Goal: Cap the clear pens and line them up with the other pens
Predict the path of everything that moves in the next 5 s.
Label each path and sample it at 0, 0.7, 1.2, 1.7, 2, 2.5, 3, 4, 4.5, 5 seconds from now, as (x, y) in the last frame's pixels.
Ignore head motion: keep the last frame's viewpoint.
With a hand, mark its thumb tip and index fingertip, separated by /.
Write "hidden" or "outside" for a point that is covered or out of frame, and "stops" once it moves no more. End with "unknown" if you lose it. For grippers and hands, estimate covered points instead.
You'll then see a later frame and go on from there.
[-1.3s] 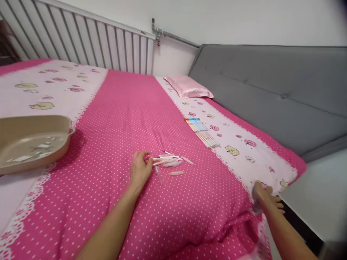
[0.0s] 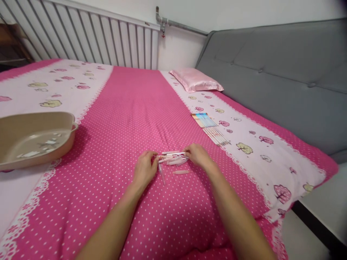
white pen with thin shaft: (174, 153) (189, 153) (197, 156) (202, 151) (193, 157) (188, 159) (191, 160) (187, 161) (181, 164) (155, 146)
translucent pink pen cap: (181, 172) (181, 172) (185, 171) (167, 156) (158, 153) (160, 154) (165, 160) hidden hidden hidden
left hand: (157, 157)/(158, 156) (168, 162)/(169, 160) (186, 174)/(186, 172) (173, 161)/(174, 158) (164, 154)/(157, 151) (165, 156)/(159, 151) (175, 162)/(169, 159) (175, 164)/(179, 160) (177, 167)/(182, 162) (155, 152)/(157, 153)
right hand: (186, 154)/(183, 156) (201, 157)/(197, 157) (208, 161)/(202, 159) (212, 158)/(207, 157) (205, 161)/(199, 159) (201, 162)/(196, 159) (203, 161)/(198, 158) (202, 162)/(196, 158) (194, 166)/(187, 154) (174, 163)/(173, 150)

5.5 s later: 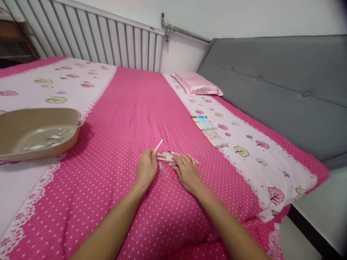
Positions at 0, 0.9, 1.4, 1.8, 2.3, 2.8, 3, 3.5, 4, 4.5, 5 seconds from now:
white pen with thin shaft: (157, 147) (160, 148) (163, 150) (164, 149) (162, 150) (161, 148) (161, 148) (166, 150) (172, 153) (176, 157) (177, 152)
clear pen barrel: hidden hidden hidden hidden hidden hidden hidden hidden hidden (184, 159) (198, 152)
left hand: (155, 152)/(157, 154) (160, 152)/(162, 156) (164, 154)/(164, 158) (165, 153)/(164, 159) (163, 153)/(163, 159) (161, 152)/(162, 157) (160, 151)/(161, 155) unknown
right hand: (174, 166)/(171, 158) (196, 164)/(193, 157) (186, 162)/(181, 152) (171, 166)/(167, 162) (181, 162)/(178, 161) (188, 162)/(184, 160) (186, 164)/(182, 162) (185, 165)/(182, 159) (187, 165)/(183, 158) (188, 162)/(184, 155) (197, 157)/(194, 150)

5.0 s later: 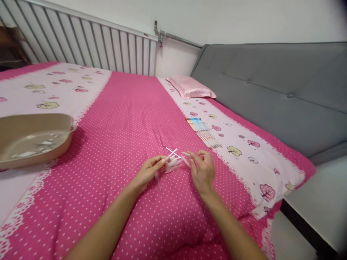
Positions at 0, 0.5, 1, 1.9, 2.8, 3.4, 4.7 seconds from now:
white pen with thin shaft: (171, 155) (174, 159) (175, 164) (178, 163) stops
left hand: (168, 160)/(171, 161) (171, 164)/(172, 164) (173, 167)/(174, 166) (174, 168)/(176, 167) (175, 170)/(176, 172) (175, 170)/(172, 182) (175, 171)/(174, 174)
right hand: (190, 158)/(187, 152) (196, 155)/(193, 153) (194, 156)/(191, 154) (186, 160)/(183, 158) (183, 162)/(181, 159) stops

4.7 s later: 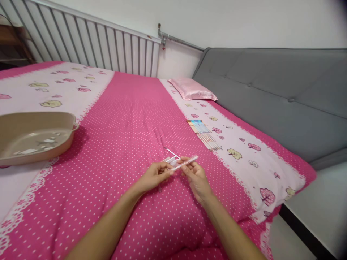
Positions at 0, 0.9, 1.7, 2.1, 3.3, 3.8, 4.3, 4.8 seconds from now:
white pen with thin shaft: (181, 165) (182, 166) (179, 168) (177, 166) (176, 164) stops
left hand: (176, 172)/(174, 175) (173, 168)/(166, 181) (175, 172)/(174, 173) (172, 169)/(172, 172) (171, 166)/(171, 168) (172, 170)/(170, 167) (171, 167)/(170, 168) (170, 169)/(169, 166)
right hand: (182, 165)/(183, 158) (182, 166)/(185, 156) (181, 165)/(182, 162) (185, 163)/(188, 152) (187, 162)/(188, 154) (188, 161)/(187, 163) (186, 163)/(187, 155) (187, 162)/(186, 159)

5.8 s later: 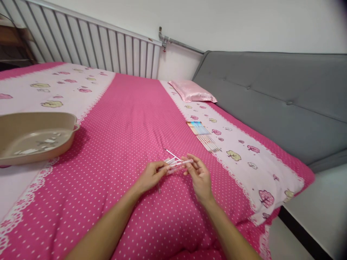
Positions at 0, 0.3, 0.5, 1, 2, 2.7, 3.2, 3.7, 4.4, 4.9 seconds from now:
white pen with thin shaft: (175, 165) (174, 167) (174, 167) (174, 166) (175, 165) (168, 152) (164, 158) stops
clear pen barrel: (185, 162) (184, 165) (184, 164) (184, 165) (184, 164) (174, 145) (158, 147) stops
left hand: (170, 167)/(170, 174) (171, 169)/(172, 170) (171, 170)/(171, 168) (169, 168)/(168, 164) (170, 168)/(172, 165) (166, 161)/(167, 159) (168, 162)/(171, 163) (169, 164)/(174, 163) (171, 163)/(170, 163) (170, 163)/(170, 163)
right hand: (187, 163)/(187, 155) (188, 162)/(187, 160) (187, 163)/(187, 162) (187, 163)/(187, 161) (188, 162)/(187, 161) (183, 165)/(187, 157) (173, 172)/(168, 168) (175, 169)/(170, 167) (171, 173)/(171, 169) (172, 172)/(172, 171)

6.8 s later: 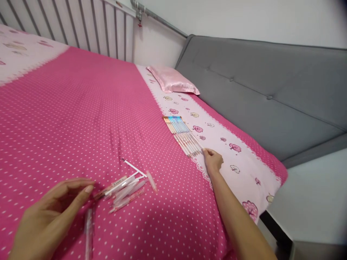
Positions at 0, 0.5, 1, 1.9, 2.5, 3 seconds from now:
right hand: (205, 150)/(205, 149) (204, 150)/(204, 149) (210, 153)/(209, 152) (170, 181)/(177, 170) (145, 202)/(145, 180) (139, 204)/(130, 194)

